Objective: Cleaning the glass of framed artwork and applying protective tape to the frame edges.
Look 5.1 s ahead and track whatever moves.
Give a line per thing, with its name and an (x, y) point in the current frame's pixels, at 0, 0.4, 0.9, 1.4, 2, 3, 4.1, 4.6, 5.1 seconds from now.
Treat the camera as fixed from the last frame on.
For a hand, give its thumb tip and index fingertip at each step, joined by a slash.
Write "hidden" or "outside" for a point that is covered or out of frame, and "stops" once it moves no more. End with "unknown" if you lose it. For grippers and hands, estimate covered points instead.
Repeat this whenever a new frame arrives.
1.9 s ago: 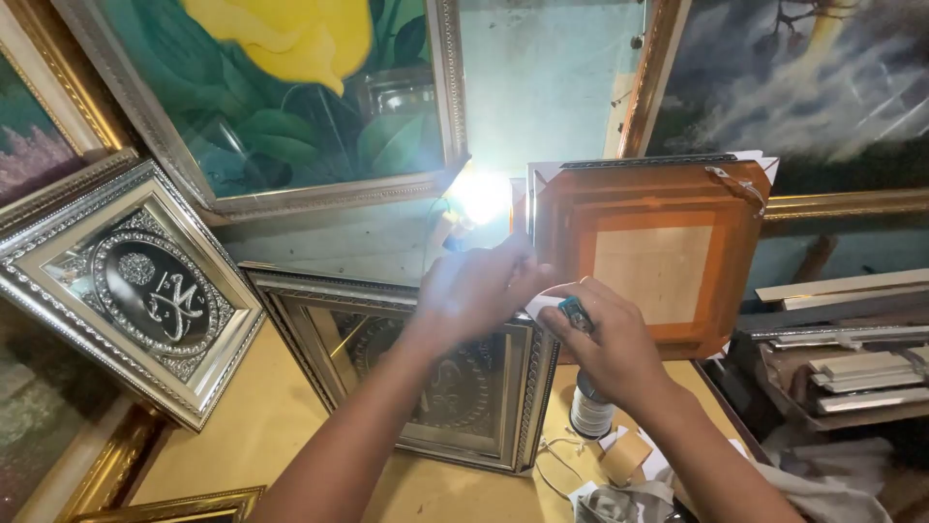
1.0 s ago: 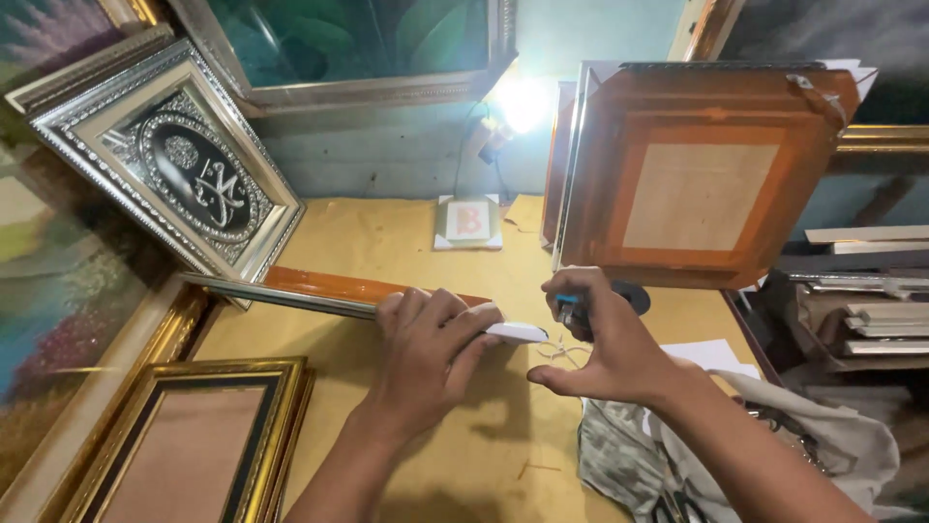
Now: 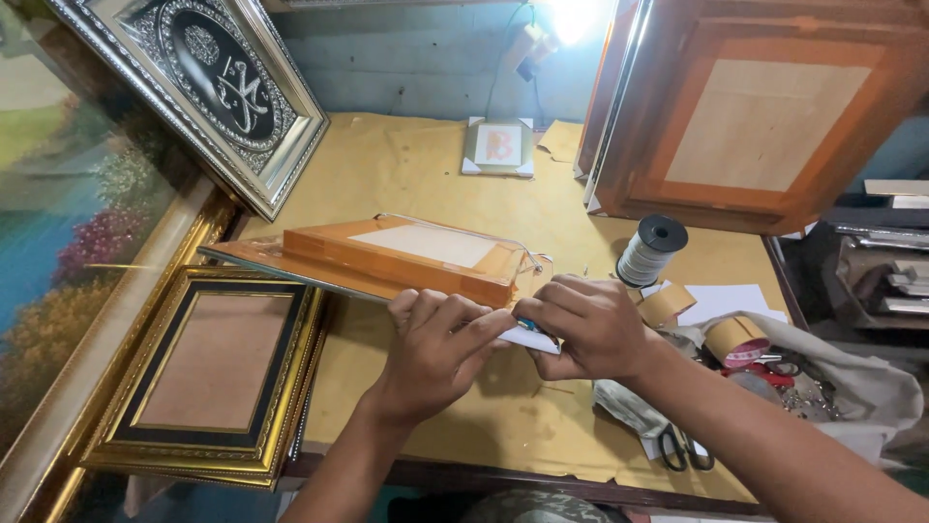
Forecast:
silver calligraphy frame with taped back: (392, 264) (395, 261) (398, 251) (396, 250) (394, 255) (389, 252) (389, 251) (380, 202) (458, 171)
blue and metal stapler: (528, 325) (537, 296) (533, 309) (537, 298) (527, 305) (528, 286) (504, 306) (582, 255) (638, 136)
white paper corner piece: (530, 340) (531, 330) (535, 328) (530, 323) (527, 328) (524, 323) (528, 322) (536, 243) (596, 110)
left hand: (507, 343)/(515, 320) (509, 336)/(516, 311) (511, 332)/(521, 306) (508, 330)/(515, 302) (506, 335)/(510, 308) (502, 335)/(493, 297) (505, 327)/(505, 276) (515, 253)/(495, 209) (343, 108)/(298, 106)
right hand: (531, 345)/(513, 311) (528, 340)/(516, 283) (529, 335)/(517, 298) (522, 338)/(513, 289) (521, 341)/(501, 290) (517, 339)/(498, 272) (523, 330)/(494, 299) (527, 252)/(530, 228) (601, 109)/(593, 107)

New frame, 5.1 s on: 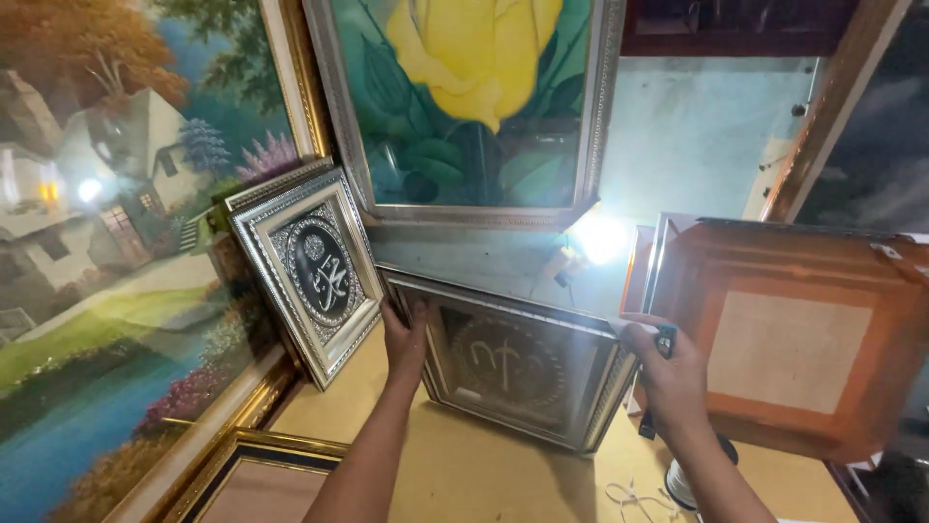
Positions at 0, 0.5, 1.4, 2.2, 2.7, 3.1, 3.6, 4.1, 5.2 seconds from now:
silver calligraphy frame with taped back: (508, 360) (528, 332) (510, 378) (506, 367) (524, 376) (507, 374) (501, 378) (513, 395) (504, 382)
blue and metal stapler: (662, 349) (755, 365) (688, 478) outside outside outside outside (717, 451) (667, 438)
white paper corner piece: hidden hidden hidden outside outside outside (755, 484) (666, 392) (664, 377)
left hand: (420, 303)/(382, 296) (485, 270)/(452, 284) (620, 381)/(565, 347) (616, 367)/(569, 337) (634, 376)/(564, 343) (627, 386)/(564, 346) (607, 385)/(571, 349) (644, 416)/(661, 374) (656, 389)/(634, 376)
right hand: (628, 325)/(622, 322) (712, 355)/(737, 325) (664, 465)/(666, 454) outside outside outside (755, 504)/(758, 521) (685, 413)/(686, 409) (656, 418)/(682, 390)

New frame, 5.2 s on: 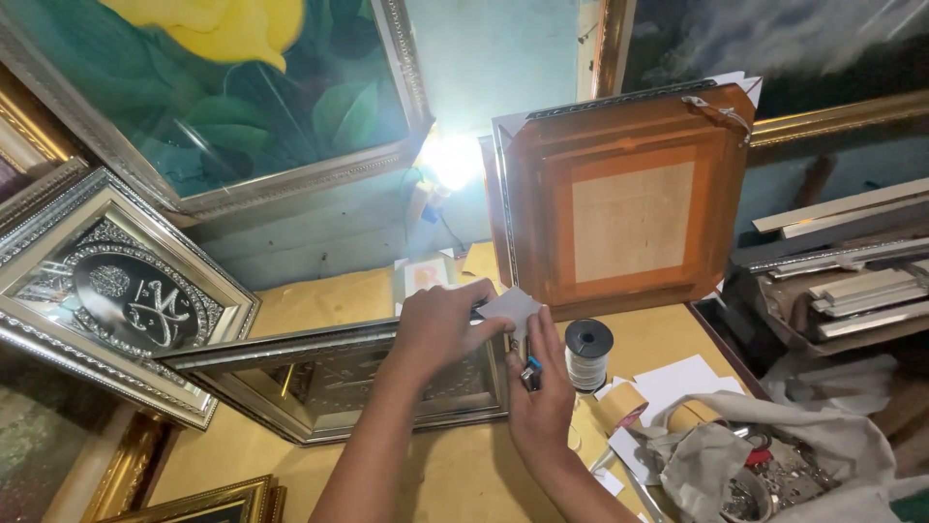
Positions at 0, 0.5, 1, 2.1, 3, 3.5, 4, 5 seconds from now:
silver calligraphy frame with taped back: (348, 381) (346, 391) (337, 406) (358, 467) (360, 462) (362, 464) (359, 458) (353, 385)
blue and metal stapler: (528, 370) (556, 348) (578, 362) (563, 444) (559, 461) (551, 454) (544, 465) (571, 341)
white paper corner piece: (512, 309) (511, 310) (524, 345) (554, 485) (553, 494) (549, 498) (542, 495) (512, 353)
left hand: (509, 325)/(486, 318) (512, 324)/(490, 317) (516, 364)/(511, 348) (525, 463)/(530, 460) (536, 464)/(532, 463) (521, 469)/(528, 464) (519, 474)/(523, 466) (497, 348)/(491, 348)
right hand: (515, 354)/(532, 317) (517, 334)/(534, 297) (522, 370)/(536, 318) (577, 497)/(553, 430) (556, 496)/(555, 445) (571, 498)/(534, 440) (554, 515)/(533, 450) (541, 345)/(533, 339)

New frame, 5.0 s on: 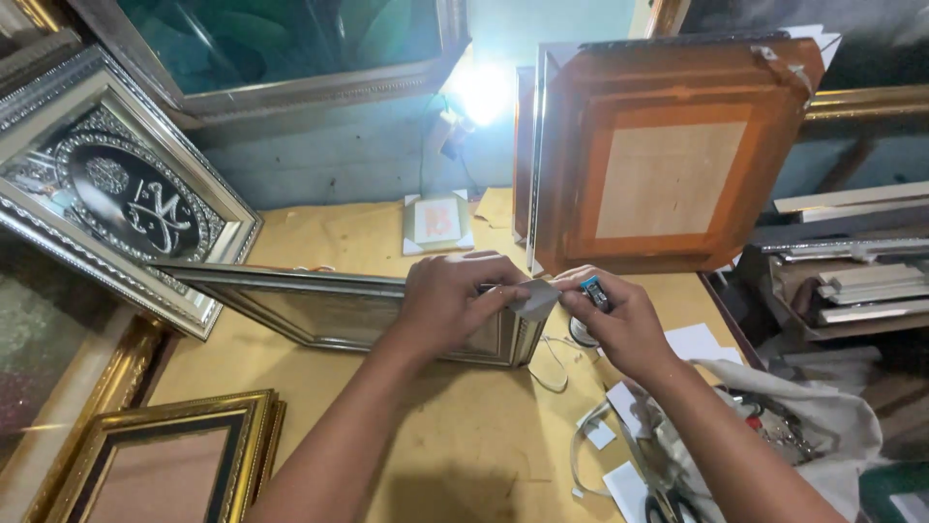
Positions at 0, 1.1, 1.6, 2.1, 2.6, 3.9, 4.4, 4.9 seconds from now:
silver calligraphy frame with taped back: (370, 312) (380, 291) (375, 290) (363, 299) (330, 338) (339, 386) (336, 388) (331, 391)
blue and metal stapler: (595, 295) (575, 235) (550, 259) (561, 263) (565, 316) (532, 417) (510, 419) (504, 428)
white paper corner piece: (536, 299) (524, 246) (516, 247) (528, 282) (526, 364) (531, 434) (523, 442) (521, 441)
left hand: (524, 292)/(517, 291) (525, 232)/(523, 229) (514, 220)/(516, 229) (524, 257)/(518, 253) (513, 370)/(511, 342) (521, 448)/(507, 421) (513, 457)/(484, 424) (515, 456)/(499, 401)
right hand: (563, 296)/(555, 288) (548, 231)/(547, 243) (525, 254)/(528, 223) (529, 265)/(533, 257) (524, 385)/(545, 293) (541, 432)/(524, 408) (528, 453)/(485, 403) (513, 454)/(493, 417)

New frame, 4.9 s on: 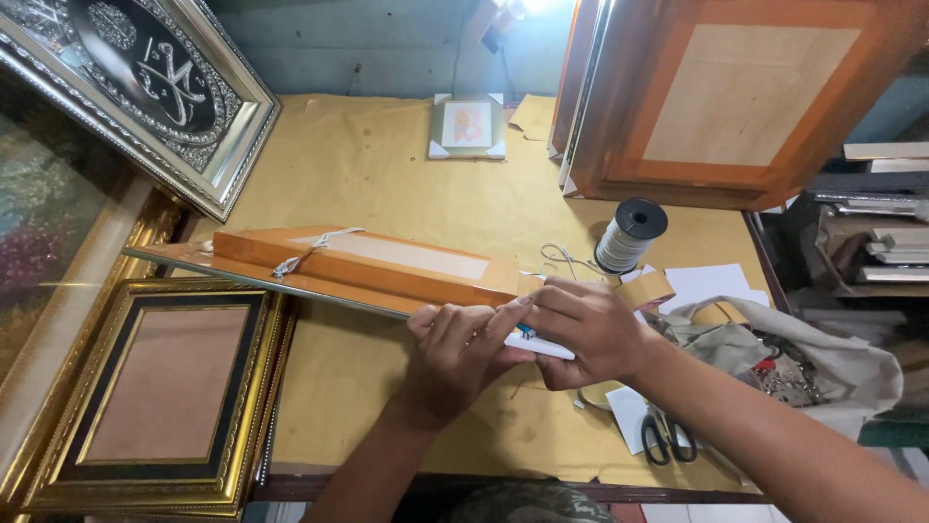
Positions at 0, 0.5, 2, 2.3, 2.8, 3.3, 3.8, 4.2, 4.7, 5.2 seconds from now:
silver calligraphy frame with taped back: (348, 272) (345, 272) (410, 213) (442, 183) (382, 189) (378, 159) (392, 149) (406, 148) (420, 149) (403, 154)
blue and metal stapler: (524, 331) (525, 331) (620, 188) (703, 183) (612, 243) (570, 285) (665, 273) (684, 285) (628, 387) (670, 280)
white paper corner piece: (540, 346) (541, 343) (573, 182) (668, 168) hidden hidden hidden hidden hidden hidden
white paper corner piece: hidden hidden hidden hidden hidden hidden (631, 348) (631, 348) (627, 350) (608, 257)
brown tape roll: (646, 289) (646, 289) hidden hidden hidden hidden hidden (667, 288) (691, 298) (691, 298)
left hand: (532, 359)/(523, 304) (539, 355)/(529, 300) (259, 175)/(267, 182) (266, 106)/(256, 127) (460, 105)/(407, 71) (464, 47)/(401, 24) (468, 50)/(400, 21) (471, 59)/(392, 21) (466, 51)/outside (469, 62)/(399, 23)
right hand: (530, 356)/(513, 320) (534, 354)/(521, 324) (593, 179)/(584, 173) (691, 160)/(682, 177) (582, 238)/(588, 226) (555, 305)/(559, 273) (648, 277)/(656, 270) (689, 295)/(667, 279) (641, 425)/(621, 382) (632, 274)/(644, 293)

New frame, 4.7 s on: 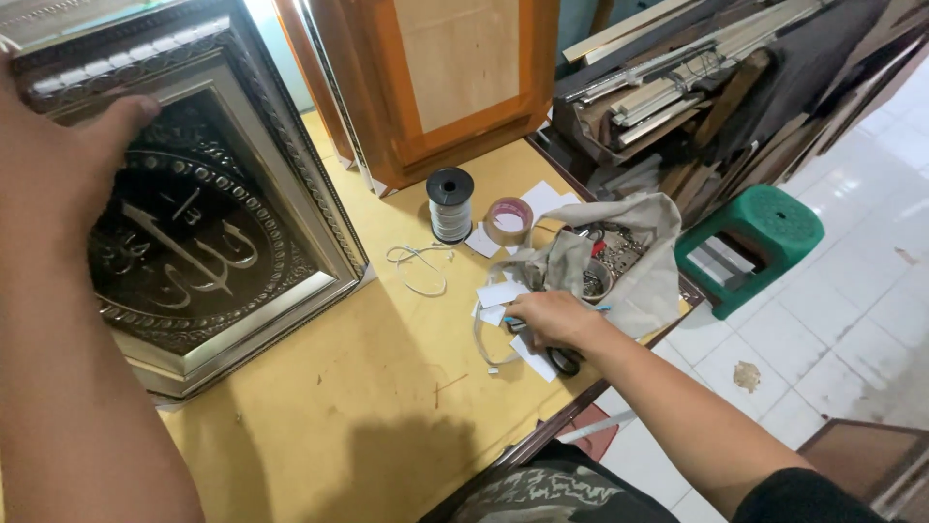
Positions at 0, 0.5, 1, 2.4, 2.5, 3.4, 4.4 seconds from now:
silver calligraphy frame with taped back: (167, 225) (143, 243) (170, 293) (147, 306) (151, 318) (213, 479) (271, 469)
blue and metal stapler: (518, 323) (490, 220) (419, 146) (361, 120) (372, 113) (462, 267) (467, 348)
white paper corner piece: (501, 293) (430, 229) (321, 93) (269, 83) (279, 91) (454, 341) (482, 397)
left hand: (149, 97)/(22, 48) (157, 107)/(24, 96) (269, 159)/(181, 41) (273, 106)/(230, 71) (280, 119)/(248, 87) (434, 370)/(432, 327) (458, 411)/(458, 372)
right hand: (545, 346)/(511, 322) (458, 232)/(478, 243) (374, 113)/(377, 113) (290, 118)/(307, 86) (304, 118)/(325, 81) (470, 291)/(430, 253) (486, 367)/(453, 337)

